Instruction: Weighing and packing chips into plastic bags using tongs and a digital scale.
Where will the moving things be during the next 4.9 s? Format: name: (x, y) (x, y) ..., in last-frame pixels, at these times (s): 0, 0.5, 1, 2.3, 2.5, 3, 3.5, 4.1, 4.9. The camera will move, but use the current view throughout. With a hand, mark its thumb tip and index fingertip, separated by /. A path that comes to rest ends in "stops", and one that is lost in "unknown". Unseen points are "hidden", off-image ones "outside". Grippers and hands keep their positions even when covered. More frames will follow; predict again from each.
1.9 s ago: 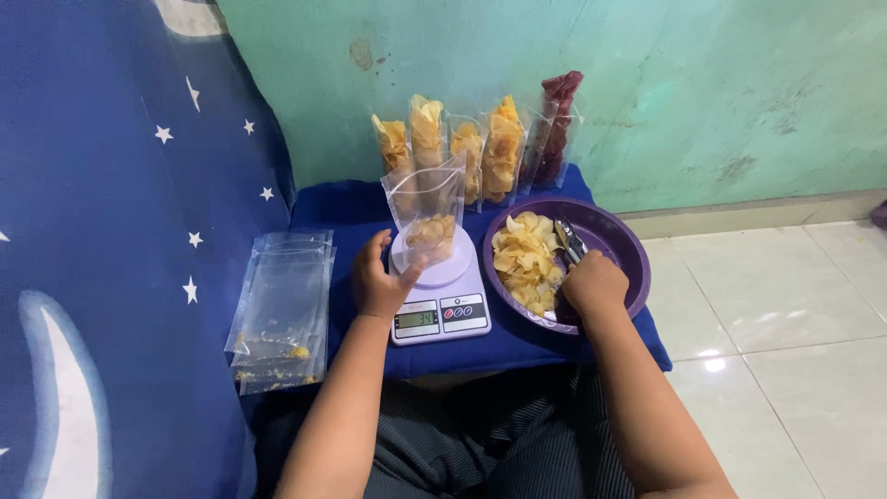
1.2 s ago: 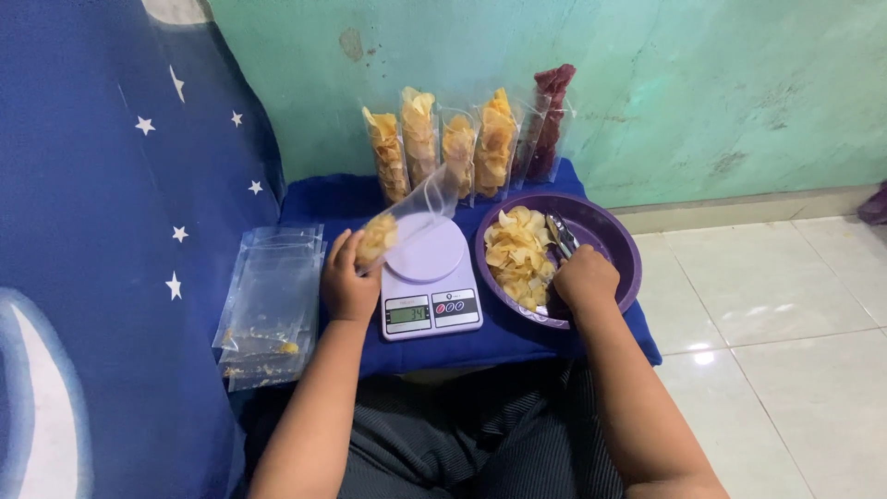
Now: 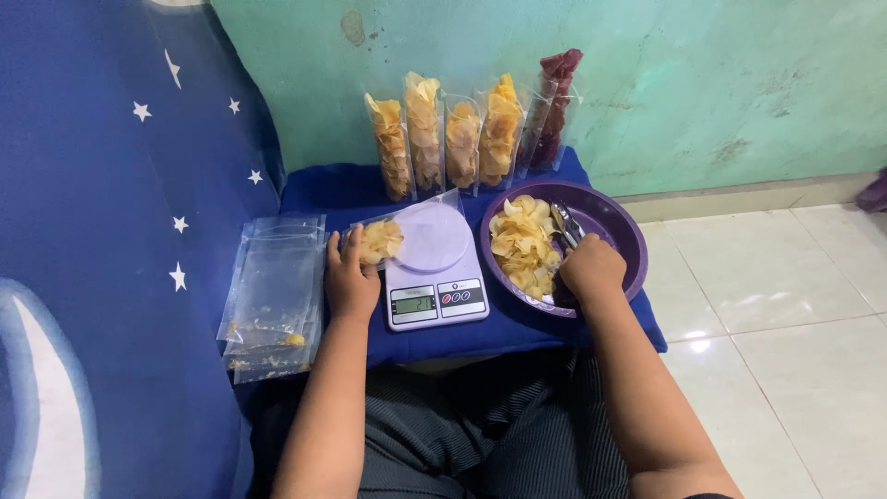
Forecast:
metal tongs: (567, 227) (568, 228) (605, 235) (513, 242) (487, 239) (540, 214) (593, 225) (588, 218) (614, 217)
small pale chip: hidden hidden hidden (456, 232) (429, 230) (409, 239) stops
right hand: (569, 252)/(588, 254) (568, 253)/(590, 255) (627, 254)/(635, 233) (548, 250)/(542, 233) (520, 247)/(513, 230) (571, 230)/(562, 205) (624, 232)/(619, 216) (613, 219)/(604, 208) (643, 224)/(635, 215)

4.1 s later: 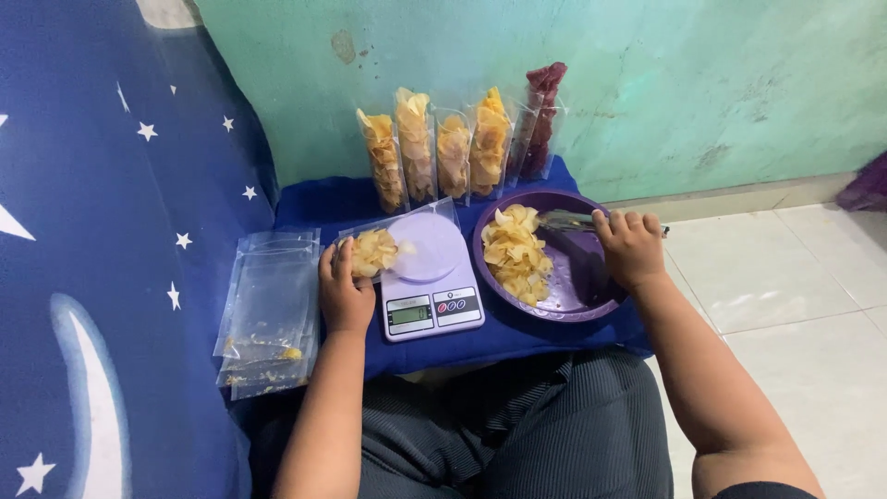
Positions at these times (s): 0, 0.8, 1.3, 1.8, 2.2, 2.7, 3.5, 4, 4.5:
metal tongs: (582, 223) (608, 221) (567, 230) (548, 248) (572, 245) (553, 274) (527, 238) (471, 246) (535, 226)
large round pale chip: hidden hidden (494, 203) (498, 280) (498, 280) (490, 281) (455, 224) (407, 247) (414, 240)
right hand: (606, 223)/(597, 213) (636, 227)/(628, 218) (588, 256)/(591, 231) (575, 273)/(578, 252) (598, 264)/(592, 231) (583, 280)/(575, 261) (548, 250)/(546, 233) (501, 249)/(493, 238) (571, 232)/(560, 213)

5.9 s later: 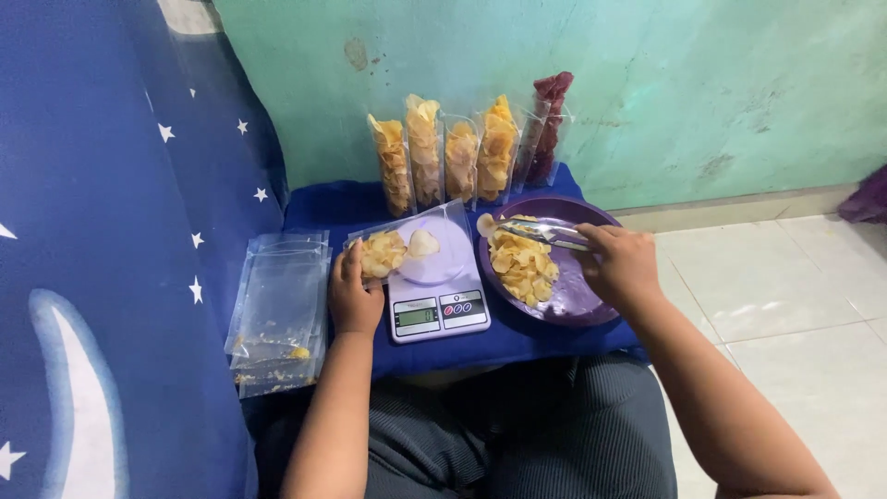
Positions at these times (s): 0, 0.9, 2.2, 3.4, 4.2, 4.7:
clear zip bag partly filled with chips: (406, 245) (403, 243) (394, 214) (433, 210) stops
metal tongs: (552, 234) (497, 247) (564, 221) stops
left hand: (371, 276)/(360, 239) (369, 273)/(357, 239) (400, 257)/(385, 247) (362, 256)/(364, 254) (363, 255)/(370, 257) (365, 256)/(372, 258)
right hand: (581, 255)/(578, 232) (523, 270)/(519, 275) (563, 240)/(586, 246) stops

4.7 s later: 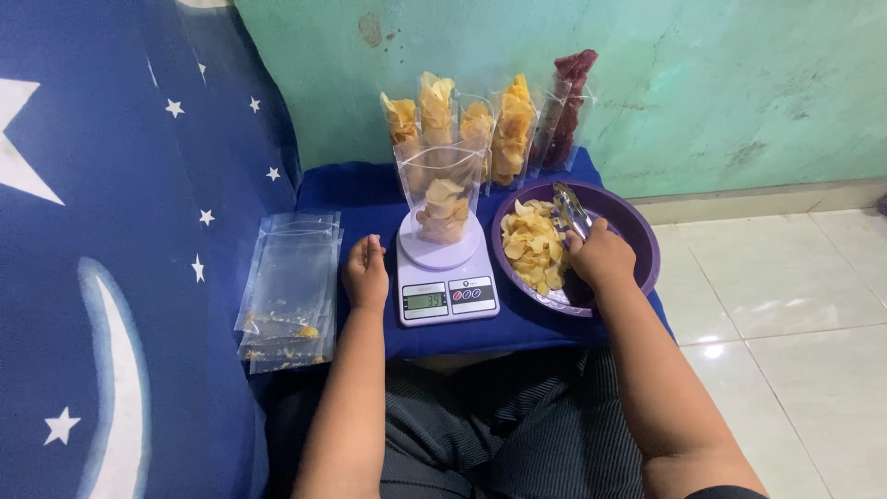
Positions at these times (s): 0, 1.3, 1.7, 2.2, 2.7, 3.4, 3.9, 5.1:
clear zip bag partly filled with chips: (441, 194) (441, 194) (441, 194) (437, 194) (431, 200) (421, 236) stops
metal tongs: (572, 213) (571, 215) (570, 216) (571, 216) (573, 217) (583, 209) (589, 221) (531, 231)
left hand: (371, 238)/(378, 240) (374, 238)/(379, 242) (377, 239)/(379, 243) (447, 244)/(404, 189) (412, 233)/(397, 207) (398, 257)/(381, 228) stops
right hand: (571, 232)/(595, 238) (570, 234)/(595, 241) (571, 234)/(594, 240) (570, 236)/(594, 241) (571, 235)/(595, 242) (584, 237)/(607, 219) (607, 220)/(592, 205) (554, 230)/(538, 216)

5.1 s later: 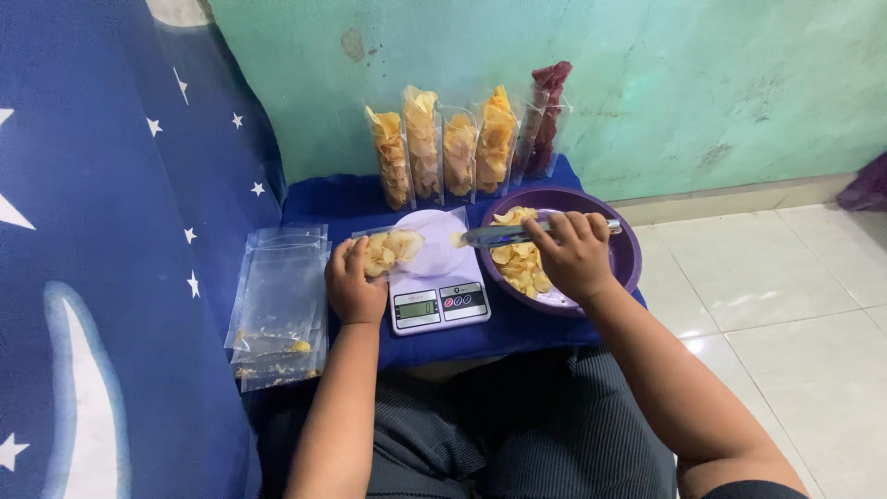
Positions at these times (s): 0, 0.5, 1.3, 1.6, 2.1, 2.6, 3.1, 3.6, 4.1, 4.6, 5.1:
clear zip bag partly filled with chips: (405, 247) (404, 239) (346, 223) (402, 210) (427, 205) (427, 205) (427, 205) (425, 206) (397, 183) (292, 155) (284, 176)
metal tongs: (518, 234) (519, 221) (563, 216) (563, 219) (562, 218) (558, 220) stops
left hand: (384, 268)/(367, 238) (382, 259)/(360, 234) (400, 259)/(366, 252) (435, 250)/(410, 243) (381, 247)/(368, 235) (366, 246)/(376, 251) (369, 250)/(370, 251) (413, 236)/(388, 211) (372, 215)/(371, 212) (283, 181)/(282, 175) (276, 206)/(273, 202)
right hand: (540, 232)/(524, 219) (546, 222)/(535, 205) (559, 238)/(585, 236) (561, 239)/(585, 239) (560, 240)/(584, 239) stops

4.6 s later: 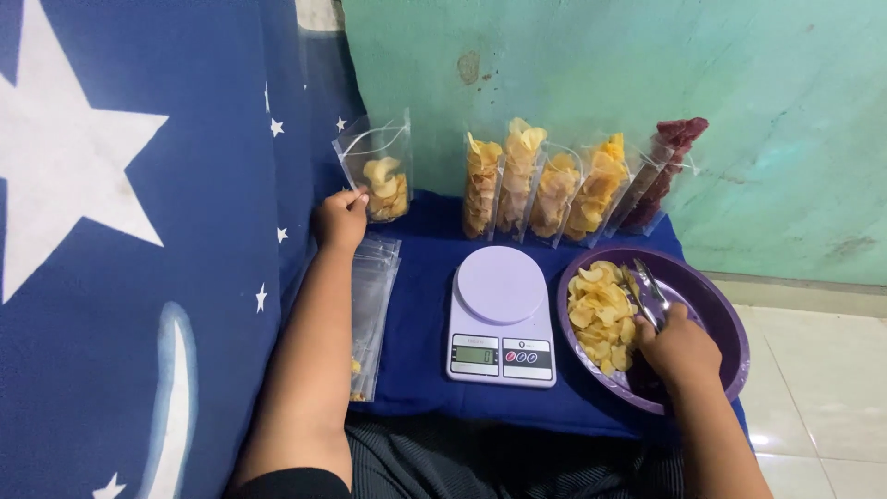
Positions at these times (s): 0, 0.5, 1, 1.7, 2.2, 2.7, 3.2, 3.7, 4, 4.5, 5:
clear zip bag partly filled with chips: (377, 172) (364, 190) stops
tall clear bag of pale yellow chips: (518, 177) (518, 177) (518, 177) (518, 177) (518, 177) (518, 177) (518, 177) (518, 177) (517, 170) (512, 165) (516, 151)
left hand: (364, 199)/(364, 191) (352, 220)/(349, 214) (349, 226)/(332, 210) (403, 286)/(343, 235) (450, 275)/(403, 222) (504, 228)/(453, 193) (505, 211)/(456, 183) (539, 215)/(524, 219) (544, 222)/(525, 234) (527, 198)/(518, 216) (535, 197)/(530, 208)

